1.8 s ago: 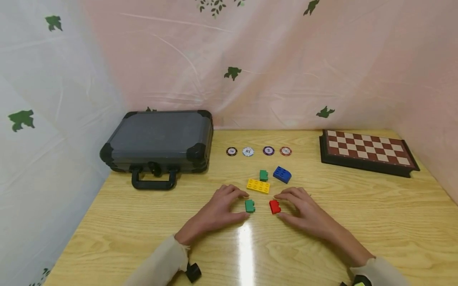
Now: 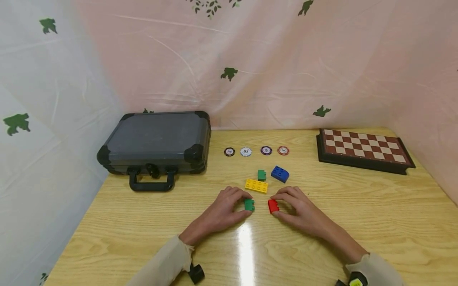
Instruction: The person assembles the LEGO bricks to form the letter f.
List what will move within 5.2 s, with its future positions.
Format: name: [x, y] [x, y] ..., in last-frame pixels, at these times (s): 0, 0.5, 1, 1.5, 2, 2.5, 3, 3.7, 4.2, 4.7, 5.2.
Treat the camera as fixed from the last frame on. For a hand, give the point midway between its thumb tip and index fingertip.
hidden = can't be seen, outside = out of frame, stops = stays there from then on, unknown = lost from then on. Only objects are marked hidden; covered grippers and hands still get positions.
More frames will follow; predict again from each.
small red LEGO brick: [273, 206] [273, 205] [272, 205] [271, 205] [269, 205] [263, 204] [259, 204] [256, 203] stops
right hand: [273, 207] [273, 207] [272, 206] [271, 206] [268, 207] [262, 204] [258, 205] [254, 205] stops

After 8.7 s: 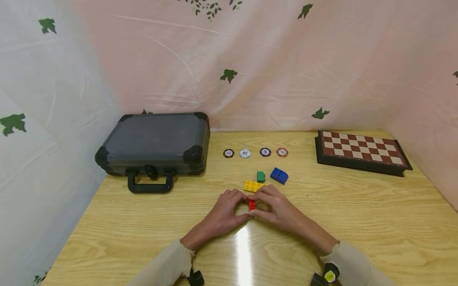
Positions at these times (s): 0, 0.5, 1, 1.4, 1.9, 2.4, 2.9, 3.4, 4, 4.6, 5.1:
right hand: [249, 207] [250, 205] [261, 193] [264, 189] [263, 190] [262, 190] [262, 190] [263, 189] [266, 188] [267, 191] [266, 197]

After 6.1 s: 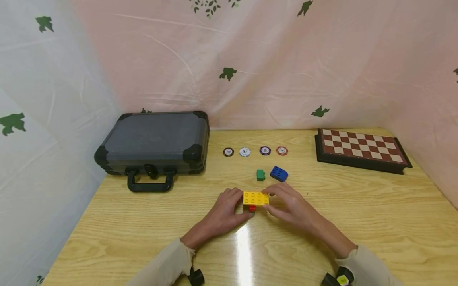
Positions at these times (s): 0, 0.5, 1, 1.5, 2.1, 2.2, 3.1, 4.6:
right hand: [264, 200] [263, 202] [262, 202] [262, 203] [262, 202] [262, 202] [262, 202] [265, 176]

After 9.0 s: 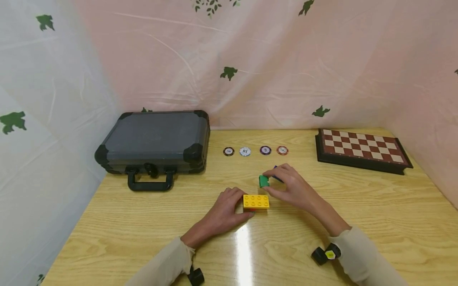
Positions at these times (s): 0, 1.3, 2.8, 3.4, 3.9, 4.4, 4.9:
small green LEGO brick: [263, 181] [259, 189] [254, 198] stops
right hand: [265, 184] [258, 191] [252, 199] stops

